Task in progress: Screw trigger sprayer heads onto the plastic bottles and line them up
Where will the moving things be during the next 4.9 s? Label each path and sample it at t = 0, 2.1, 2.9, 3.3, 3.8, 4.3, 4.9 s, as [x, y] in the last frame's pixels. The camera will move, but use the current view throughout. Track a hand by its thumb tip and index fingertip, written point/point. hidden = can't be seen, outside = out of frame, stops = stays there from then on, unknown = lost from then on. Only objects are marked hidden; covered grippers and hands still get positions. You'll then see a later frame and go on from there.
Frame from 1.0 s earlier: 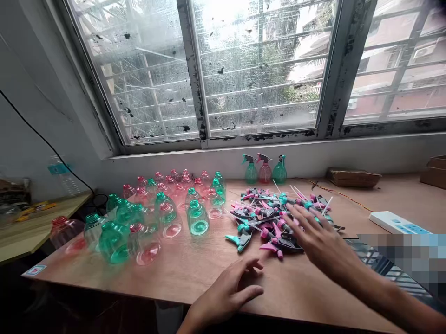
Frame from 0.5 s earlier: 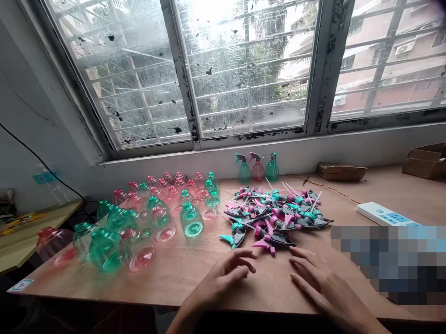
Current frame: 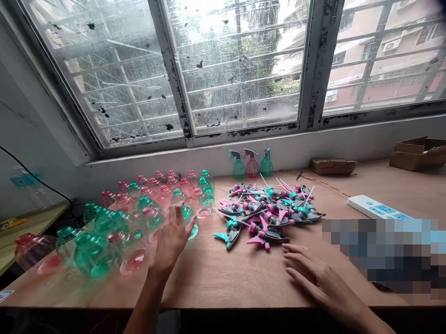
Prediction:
clear green plastic bottle: [190, 222] [240, 257] [251, 264] [252, 265] [255, 268] [254, 267] [258, 258]
teal and black trigger sprayer head: hidden [345, 211] [300, 251] [300, 253] [307, 258] [307, 260] [311, 254]
left hand: [196, 214]/[188, 203] [247, 281]/[236, 239] [246, 293]/[237, 240] [247, 295]/[237, 241] [246, 299]/[236, 240] [246, 290]/[235, 239] [248, 282]/[235, 233]
right hand: [289, 269]/[282, 263] [339, 217]/[331, 209] [288, 261]/[292, 266] [281, 264]/[288, 273] [282, 267]/[285, 264] [282, 268]/[283, 267] [288, 259]/[288, 257]

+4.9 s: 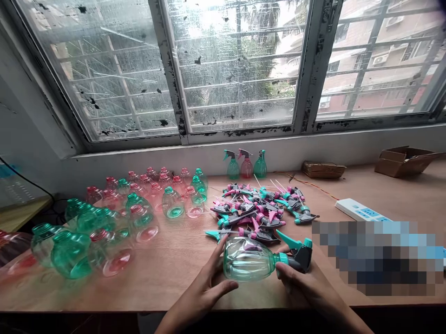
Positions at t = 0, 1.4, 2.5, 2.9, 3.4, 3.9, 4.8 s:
clear green plastic bottle: [248, 260] [244, 271] [248, 264] [247, 268] [245, 272] [245, 276] [247, 268]
left hand: [237, 285]/[227, 234] [241, 303]/[225, 237] [236, 292]/[224, 236] [238, 299]/[226, 236] [236, 299]/[231, 243] [235, 313]/[230, 245] [236, 291]/[223, 236]
right hand: [278, 261]/[278, 259] [274, 274]/[274, 266] [277, 267]/[275, 261] stops

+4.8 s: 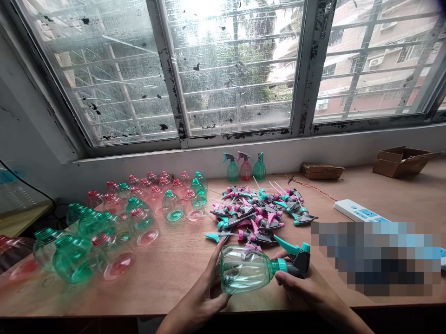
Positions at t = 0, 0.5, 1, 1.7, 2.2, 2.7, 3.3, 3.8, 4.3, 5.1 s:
clear green plastic bottle: [246, 270] [246, 266] [246, 269] [246, 269] [244, 275] [244, 279] [246, 275] stops
left hand: [236, 293]/[222, 238] [236, 292]/[222, 237] [235, 297]/[225, 239] [234, 299]/[224, 239] [231, 295]/[228, 245] [239, 321]/[229, 246] [237, 312]/[227, 244] [232, 306]/[224, 241] [237, 308]/[222, 240] [238, 311]/[227, 241]

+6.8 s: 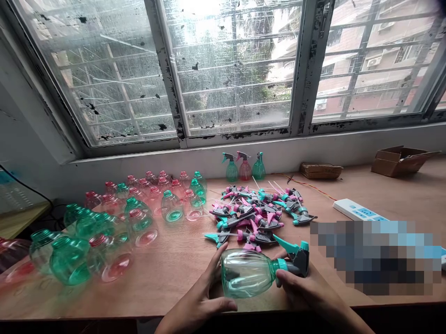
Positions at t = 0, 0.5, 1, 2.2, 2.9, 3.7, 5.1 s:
right hand: [276, 269]/[275, 267] [275, 269]/[275, 267] [275, 273]/[273, 265] [274, 275]/[273, 268] [272, 277]/[271, 269] [273, 277]/[270, 268] [275, 271]/[274, 264]

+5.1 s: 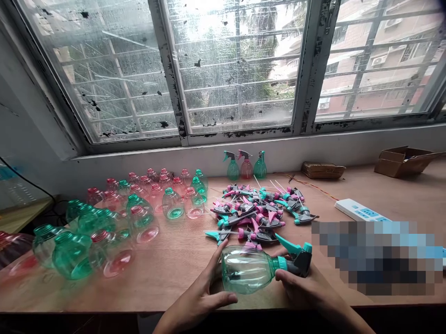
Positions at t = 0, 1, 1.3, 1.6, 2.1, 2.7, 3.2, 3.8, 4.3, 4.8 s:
right hand: [276, 269]/[275, 262] [276, 273]/[274, 261] [276, 269]/[274, 262] [276, 271]/[274, 261] [276, 268]/[274, 265] [276, 269]/[275, 266] [276, 266]/[277, 268] [276, 267]/[277, 272] [275, 272]/[273, 263] [276, 272]/[273, 263]

